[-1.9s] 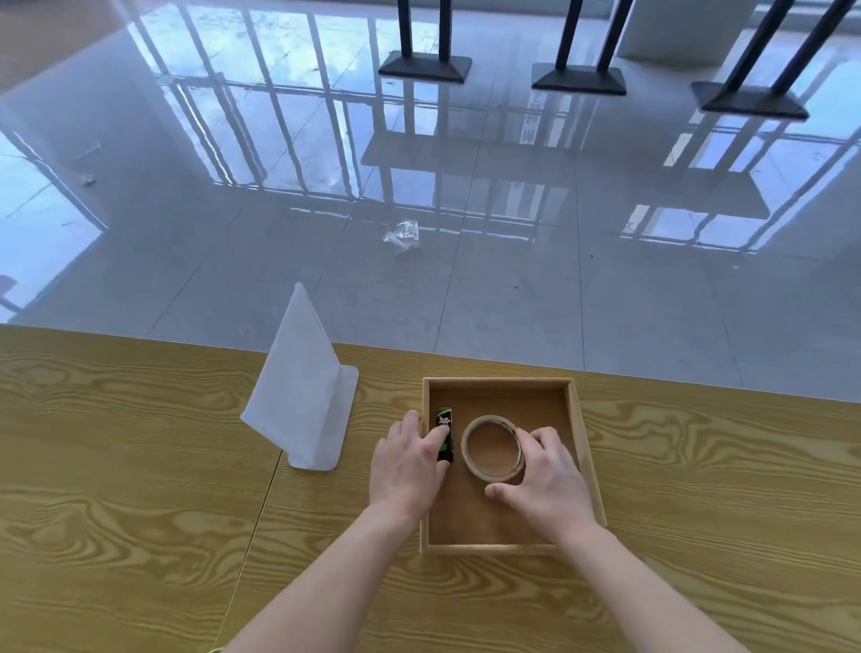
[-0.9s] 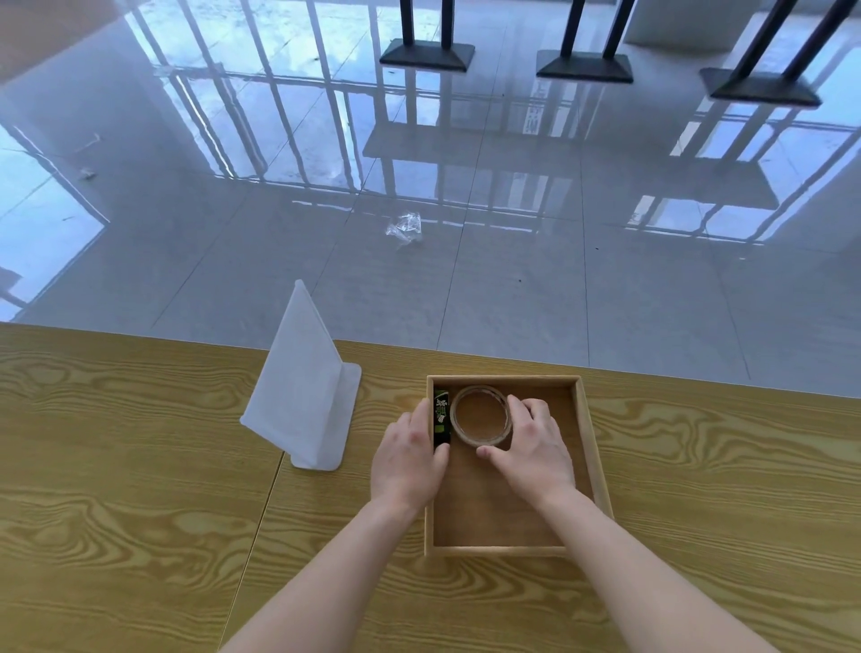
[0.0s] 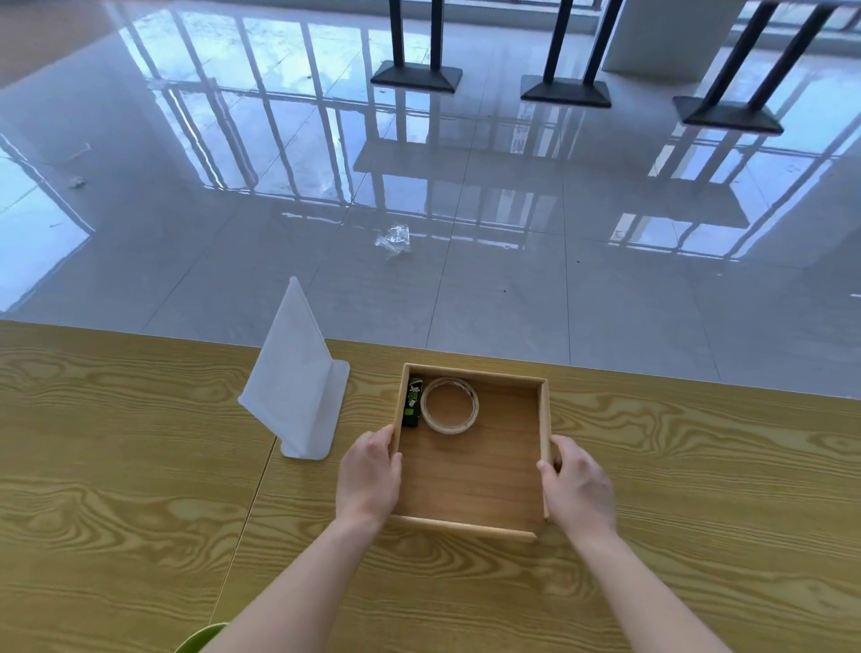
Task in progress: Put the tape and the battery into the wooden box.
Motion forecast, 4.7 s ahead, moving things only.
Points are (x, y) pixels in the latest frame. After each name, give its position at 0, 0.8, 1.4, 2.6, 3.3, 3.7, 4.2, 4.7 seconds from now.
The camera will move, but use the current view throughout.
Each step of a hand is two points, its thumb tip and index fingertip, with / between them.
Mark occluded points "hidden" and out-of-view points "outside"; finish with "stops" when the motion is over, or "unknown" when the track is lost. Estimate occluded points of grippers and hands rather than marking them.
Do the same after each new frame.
wooden box: (471, 451) (423, 437) stops
left hand: (399, 449)/(393, 421) (345, 453)/(335, 431) (338, 452)/(335, 436) (337, 453)/(332, 437) (336, 454)/(332, 439) (335, 457)/(335, 452) (340, 453)/(333, 449) (353, 469)/(341, 438)
right hand: (544, 461)/(552, 437) (493, 445)/(498, 430) (488, 444)/(494, 425) (485, 448)/(493, 427) (484, 449)/(491, 429) (485, 449)/(492, 429) (483, 445)/(501, 425) (480, 454)/(505, 433)

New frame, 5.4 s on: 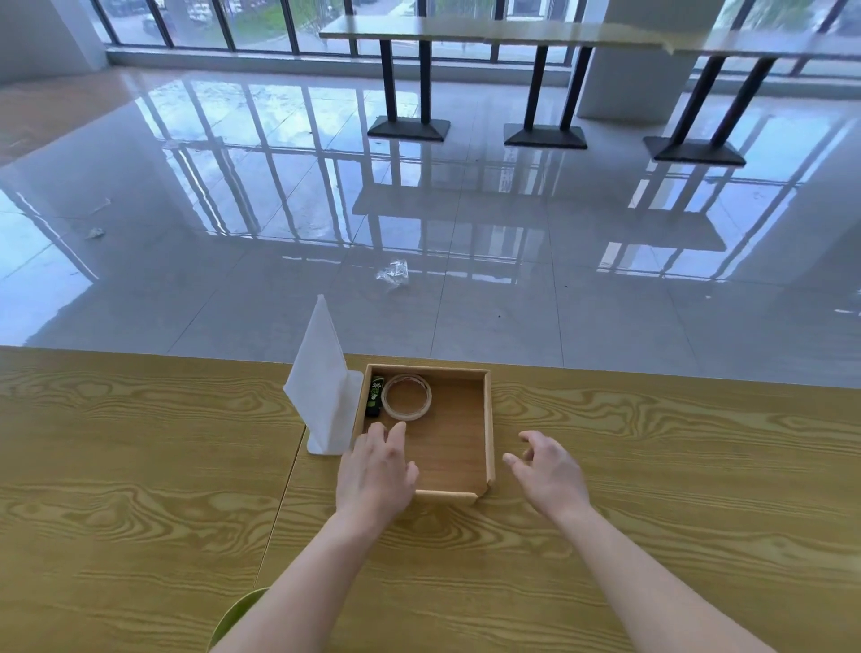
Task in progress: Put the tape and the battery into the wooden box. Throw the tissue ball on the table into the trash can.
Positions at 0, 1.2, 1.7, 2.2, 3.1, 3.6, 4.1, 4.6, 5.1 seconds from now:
left hand: (412, 455)/(400, 417) (691, 580)/(701, 505) outside outside outside outside outside outside outside
right hand: (506, 450)/(521, 431) (812, 622)/(835, 587) outside outside outside outside outside outside outside

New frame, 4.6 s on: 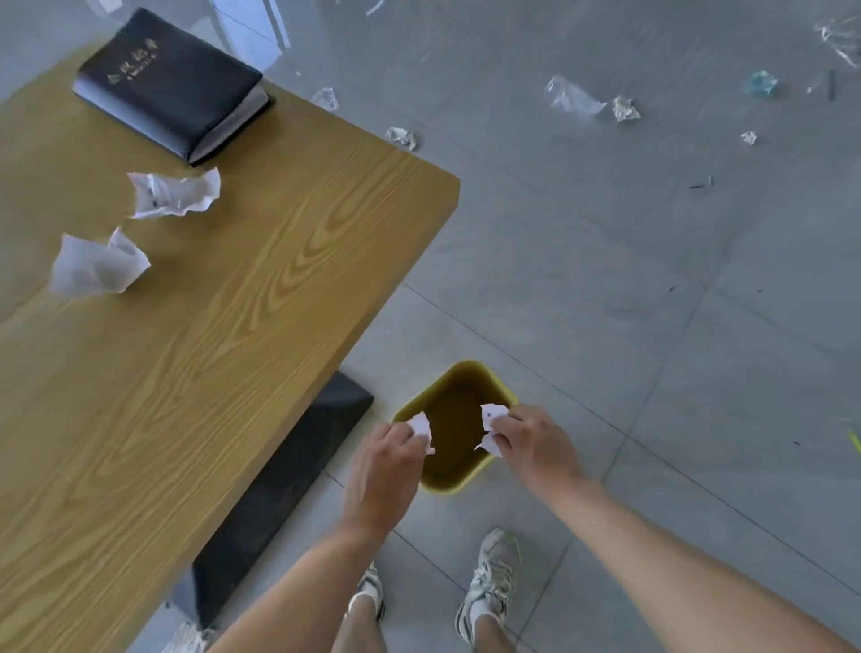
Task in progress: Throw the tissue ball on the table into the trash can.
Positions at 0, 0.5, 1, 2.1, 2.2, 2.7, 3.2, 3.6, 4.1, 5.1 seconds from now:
crumpled white tissue: (492, 428) (475, 451) (461, 434) (461, 420) stops
crumpled white tissue: (421, 431) (425, 454) (430, 445) (432, 436) stops
crumpled white tissue: (98, 264) (98, 264) (98, 264) (98, 264) (98, 264) (98, 264) (98, 264) (98, 264) (98, 264) (118, 266)
crumpled white tissue: (174, 194) (174, 194) (174, 194) (174, 194) (174, 194) (174, 194) (174, 194) (174, 194) (174, 194) (152, 200)
left hand: (424, 464)/(425, 459) (429, 454)/(434, 456) (434, 446)/(441, 438) (433, 433)/(434, 423) (433, 432)/(435, 425) (458, 441)/(454, 410) (392, 450)/(377, 391) (192, 480)/(170, 408) outside (35, 267)/(30, 242)
right hand: (500, 444)/(500, 440) (480, 449)/(480, 447) (469, 428)/(469, 429) (463, 425)/(467, 418) (464, 423)/(468, 417) (489, 430)/(498, 405) (479, 437)/(489, 398) (368, 410)/(370, 346) (147, 351)/(171, 289) (140, 219)/(130, 197)

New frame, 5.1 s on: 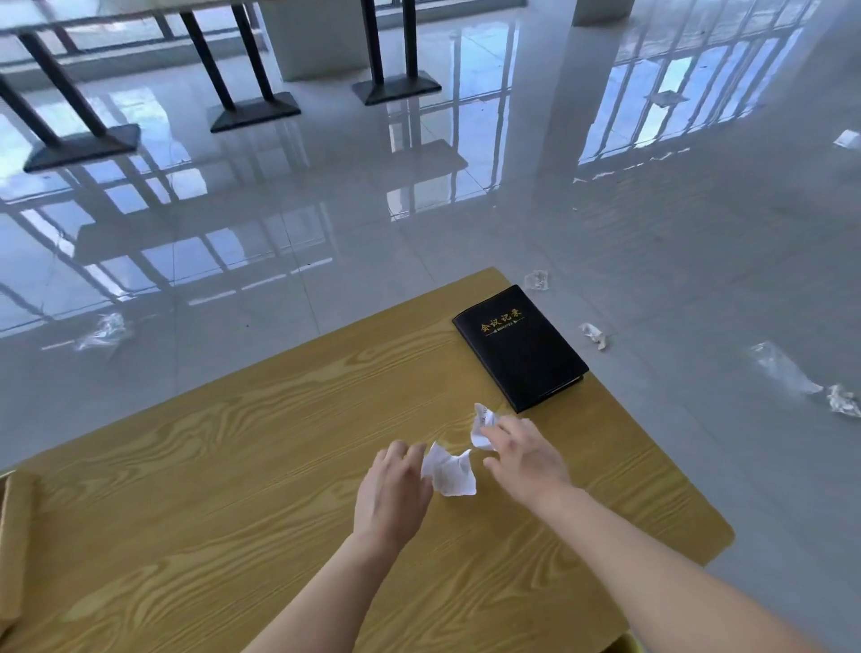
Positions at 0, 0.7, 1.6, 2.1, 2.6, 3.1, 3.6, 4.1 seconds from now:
crumpled white tissue: (449, 470) (437, 482) (401, 542) (457, 617) outside outside outside outside
crumpled white tissue: (484, 427) (483, 440) (476, 503) (538, 597) outside outside outside outside
left hand: (426, 473)/(423, 446) (402, 470)/(415, 450) (353, 539)/(373, 519) (409, 604)/(431, 583) outside outside outside outside
right hand: (487, 456)/(482, 431) (508, 449)/(495, 454) (494, 523)/(495, 540) (561, 631)/outside outside outside outside outside

